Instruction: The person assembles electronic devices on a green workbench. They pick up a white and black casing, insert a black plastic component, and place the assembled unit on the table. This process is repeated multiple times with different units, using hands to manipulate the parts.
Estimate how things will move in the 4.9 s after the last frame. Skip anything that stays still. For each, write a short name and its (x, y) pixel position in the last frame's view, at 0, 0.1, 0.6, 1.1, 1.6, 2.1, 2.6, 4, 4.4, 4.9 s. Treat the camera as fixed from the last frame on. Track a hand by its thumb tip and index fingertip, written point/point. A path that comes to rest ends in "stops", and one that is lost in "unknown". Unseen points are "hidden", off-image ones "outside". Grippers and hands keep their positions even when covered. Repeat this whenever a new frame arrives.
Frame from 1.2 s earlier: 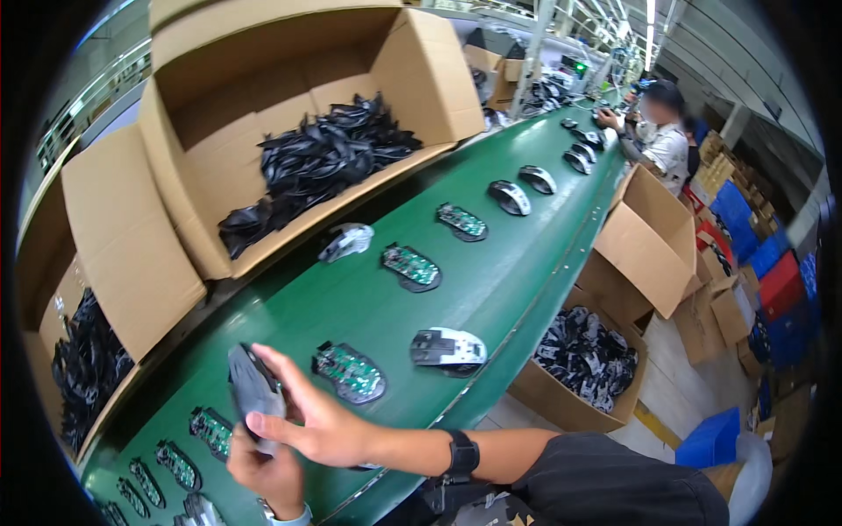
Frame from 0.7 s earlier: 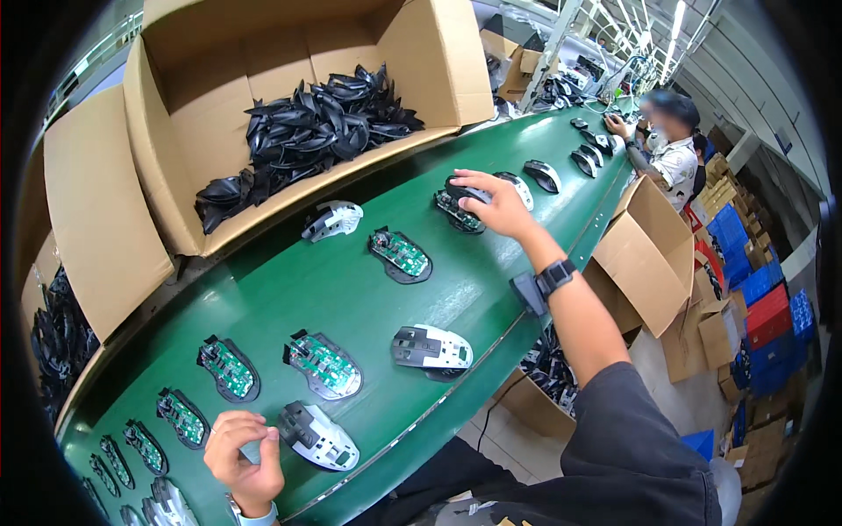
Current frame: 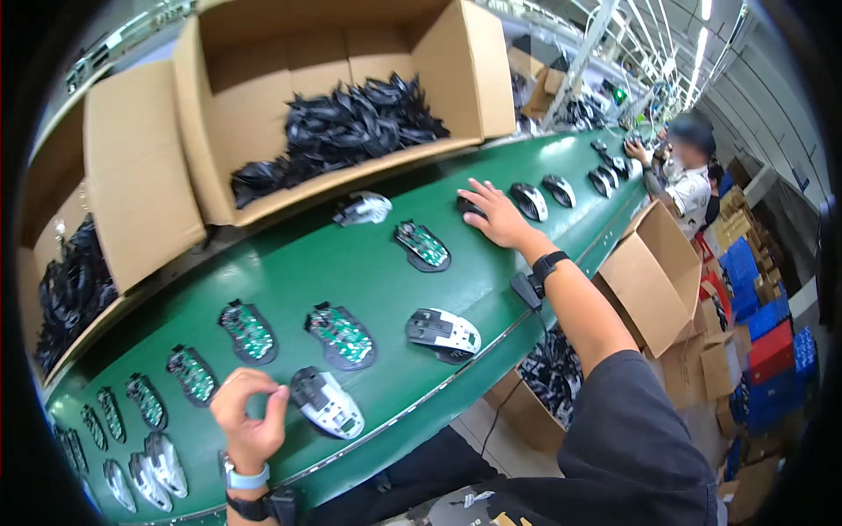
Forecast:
white and black mouse casing: (442, 333) (442, 333) (225, 375) (180, 354) (178, 360) (180, 360) (164, 360) (177, 361) (180, 372) (235, 370)
black plastic side piece: hidden hidden hidden hidden hidden (267, 160) (201, 328) (169, 335) (166, 345) hidden
left hand: (276, 391)/(268, 393) (273, 392)/(265, 393) (223, 378)/(216, 336) (184, 371)/(179, 332) (174, 367)/(180, 331) (181, 373)/(184, 334) (179, 376)/(173, 334) (177, 412)/(181, 356) (167, 409)/(177, 369) (255, 412)/(249, 409)
right hand: (464, 219)/(460, 189) (454, 224)/(465, 180) (251, 388)/(237, 341) (271, 179)/(277, 169) (246, 187)/(256, 166) (266, 157)/(266, 147) (211, 319)/(201, 304) (196, 420)/(179, 316) (200, 423)/(173, 330) (235, 358)/(230, 314)

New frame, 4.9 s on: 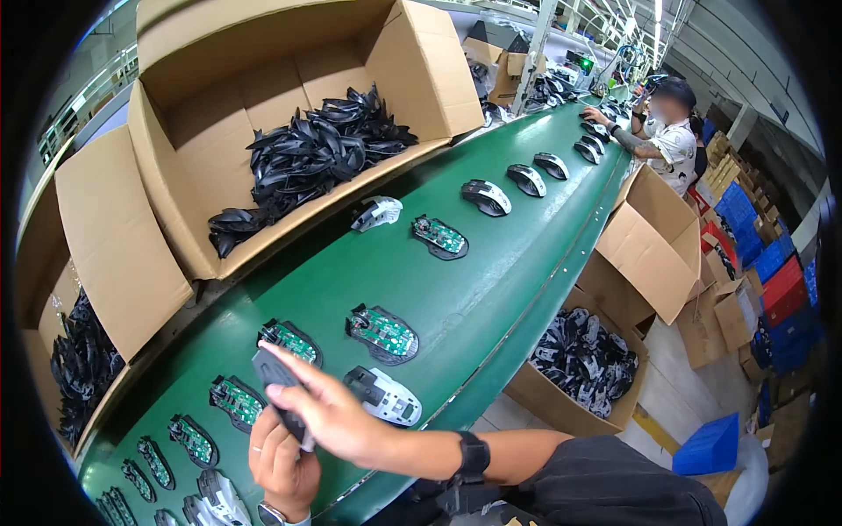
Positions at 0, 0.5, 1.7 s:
white and black mouse casing: (283, 394) (430, 226) (444, 229)
white and grey mouse casing: (376, 212) (376, 212) (350, 231)
left hand: (304, 430)/(299, 428) (291, 433)/(283, 432) (297, 424)/(279, 411)
right hand: (278, 383)/(266, 343) (436, 232)/(421, 217) (354, 247)/(347, 218)

